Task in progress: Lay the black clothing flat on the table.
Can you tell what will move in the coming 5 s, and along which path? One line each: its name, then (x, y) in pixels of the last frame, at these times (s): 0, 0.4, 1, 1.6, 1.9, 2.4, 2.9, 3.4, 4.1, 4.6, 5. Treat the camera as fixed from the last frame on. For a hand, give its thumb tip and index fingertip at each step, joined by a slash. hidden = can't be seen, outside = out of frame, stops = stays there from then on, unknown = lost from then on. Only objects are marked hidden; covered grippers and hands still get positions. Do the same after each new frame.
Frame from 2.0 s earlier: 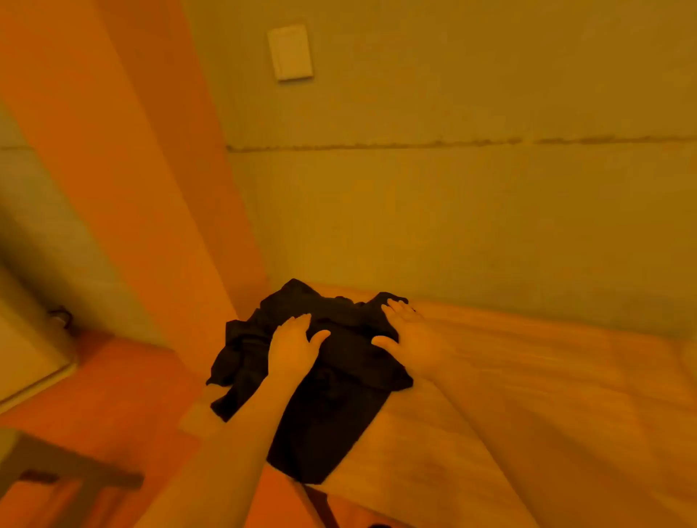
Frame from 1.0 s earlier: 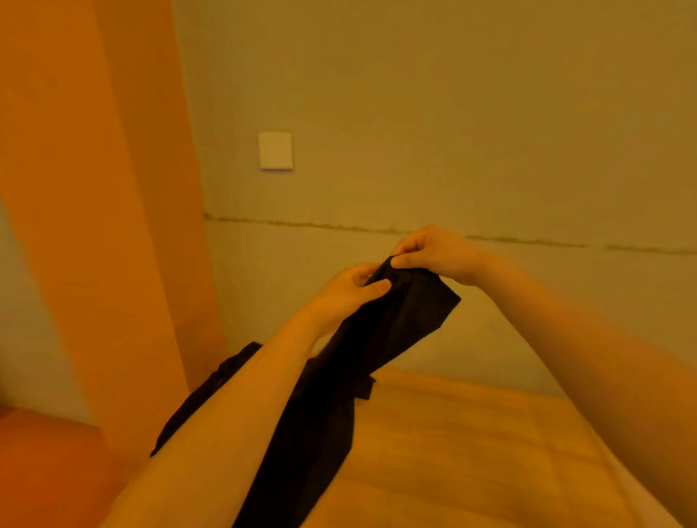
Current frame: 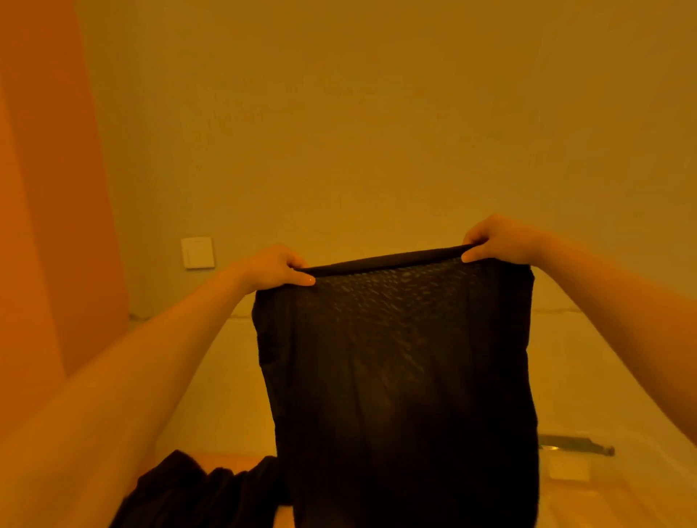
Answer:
black shirt: (401, 403) (377, 376) (362, 345) (371, 343) (372, 315) (349, 351) outside outside outside outside outside
left hand: (312, 280)/(312, 284) (291, 264)/(283, 269) (243, 215)/(248, 215) (259, 228)/(262, 229) (262, 198)/(262, 198) (199, 259)/(213, 259) outside outside outside outside (266, 446)/(273, 451)
right hand: (462, 259)/(467, 264) (455, 254)/(456, 257) (464, 204)/(463, 208) (473, 215)/(470, 220) (476, 187)/(473, 195) (496, 249)/(487, 260) outside outside outside outside (477, 444)/(476, 451)

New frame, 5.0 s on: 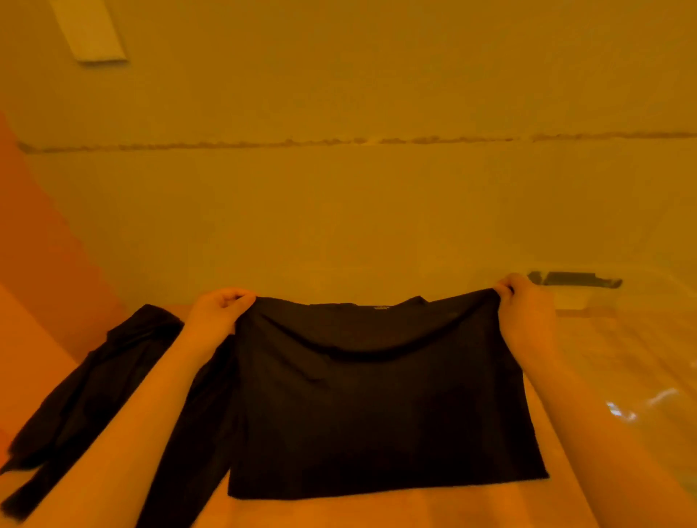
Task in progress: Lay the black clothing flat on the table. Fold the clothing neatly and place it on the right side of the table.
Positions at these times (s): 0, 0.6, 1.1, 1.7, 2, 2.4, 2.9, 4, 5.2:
black shirt: (381, 401) (377, 375) (400, 441) (397, 435) (395, 437) (396, 433) (396, 426) (390, 418) (407, 468)
left hand: (252, 295)/(262, 300) (333, 375)/(322, 366) (351, 480)/(337, 416) (336, 355)/(328, 331) (305, 336)/(298, 322) (287, 326)/(289, 332) (292, 321)/(292, 321) (334, 413)/(313, 377) outside
right hand: (504, 283)/(499, 289) (408, 360)/(414, 331) (450, 440)/(456, 396) (447, 353)/(448, 331) (461, 334)/(471, 323) (479, 328)/(489, 327) (476, 316)/(478, 311) (453, 387)/(463, 355) outside

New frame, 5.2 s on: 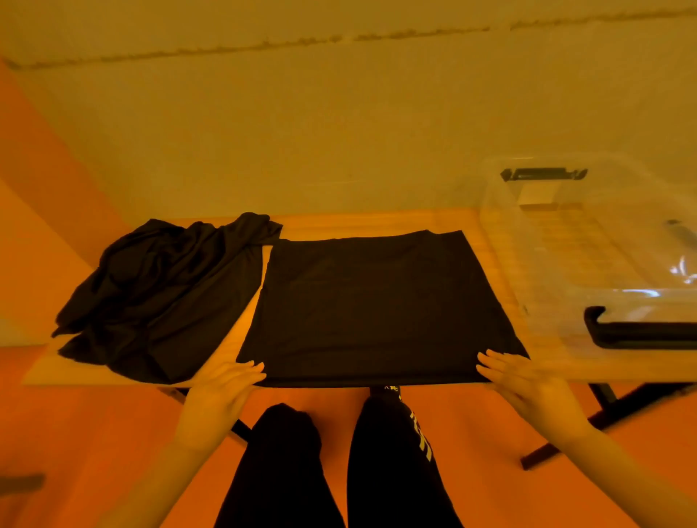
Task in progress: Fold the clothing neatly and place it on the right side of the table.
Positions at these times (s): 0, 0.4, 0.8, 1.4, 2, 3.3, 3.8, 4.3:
black shirt: (374, 310) (378, 281) (377, 232) (365, 273) (372, 270) (378, 303) (382, 298) (374, 282)
left hand: (261, 384)/(263, 383) (205, 242)/(216, 244) (184, 106)/(190, 112) (310, 225)/(308, 217) (283, 312)/(260, 301) (291, 241)/(278, 224) (330, 240)/(322, 218) (334, 286)/(318, 256)
right hand: (485, 376)/(475, 374) (513, 225)/(498, 229) (538, 83)/(532, 96) (417, 196)/(422, 180) (479, 314)/(490, 288) (406, 254)/(410, 232) (429, 227)/(446, 210) (412, 283)/(414, 253)

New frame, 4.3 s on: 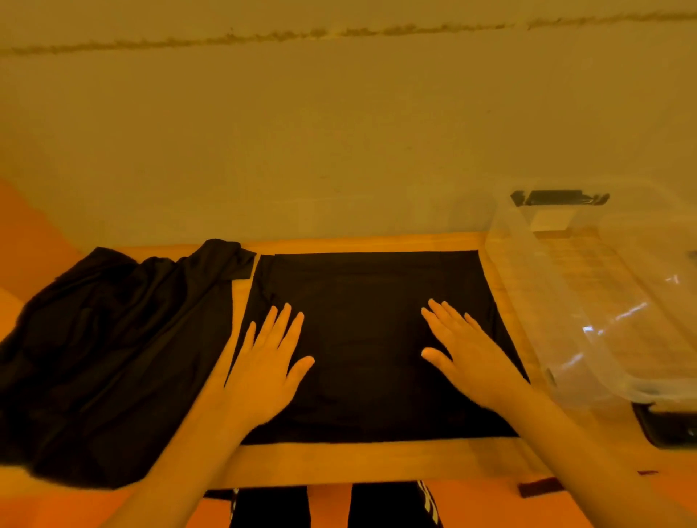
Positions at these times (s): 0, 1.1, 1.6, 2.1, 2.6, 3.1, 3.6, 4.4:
black shirt: (370, 344) (364, 379) (367, 382) (370, 383) (368, 379) (369, 375) (367, 326) (369, 316)
left hand: (321, 355)/(301, 307) (280, 499)/(284, 430) (301, 497)/(309, 428) (279, 510)/(285, 457) (261, 440)/(267, 443) (206, 395)/(211, 406) (242, 274)/(249, 282) (243, 261)/(245, 277)
right hand: (416, 345)/(417, 303) (477, 432)/(471, 431) (448, 455)/(434, 402) (475, 490)/(457, 439) (483, 426)/(467, 411) (499, 389)/(486, 395) (465, 279)/(464, 275) (481, 263)/(484, 265)

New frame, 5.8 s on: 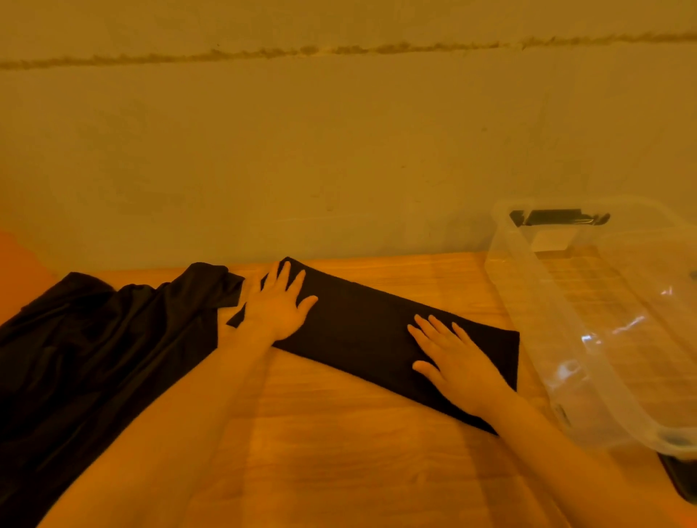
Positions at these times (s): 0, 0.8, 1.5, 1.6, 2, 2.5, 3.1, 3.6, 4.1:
black shirt: (376, 337) (370, 373) (363, 375) (361, 375) (358, 385) (360, 428) (357, 394) (355, 385) (355, 383)
left hand: (313, 292)/(299, 265) (320, 295)/(306, 271) (329, 304)/(320, 273) (351, 370)/(344, 327) outside/(358, 509) outside (305, 388)/(306, 390) (309, 404)/(313, 414) (312, 381)/(318, 392)
right hand: (423, 361)/(407, 317) (372, 306)/(375, 278) (351, 296)/(353, 262) (356, 343)/(351, 302) outside/(408, 473) outside/(423, 505) (400, 367)/(400, 357) (394, 389)/(398, 394) (386, 368)/(391, 377)

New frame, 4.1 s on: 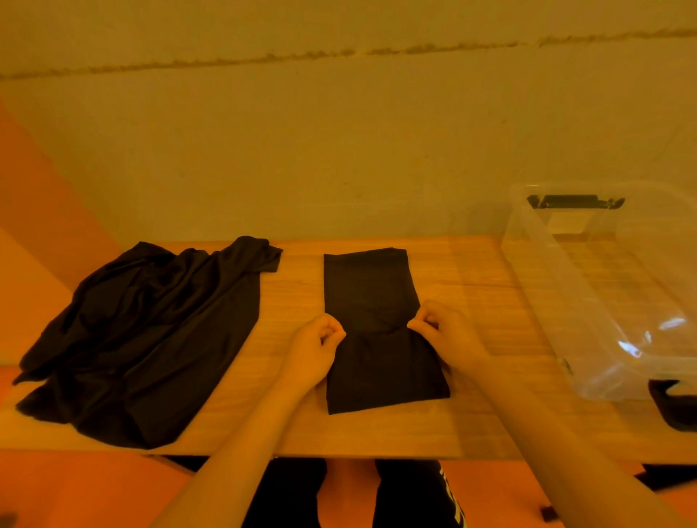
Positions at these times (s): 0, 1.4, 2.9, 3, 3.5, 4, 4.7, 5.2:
black shirt: (378, 331) (380, 326) (371, 295) (372, 298) (377, 321) (377, 320) (375, 310) (379, 306)
left hand: (340, 329)/(345, 335) (345, 312)/(344, 296) (347, 339)/(354, 312) (344, 335)/(351, 315) (331, 279)/(327, 273) (333, 260)/(335, 268) (353, 366)/(363, 328) (346, 282)/(351, 287)
right hand: (406, 320)/(409, 328) (412, 315)/(404, 298) (399, 331)/(385, 308) (400, 330)/(388, 313) (409, 282)/(410, 270) (408, 259)/(409, 263) (399, 360)/(385, 321) (408, 283)/(401, 279)

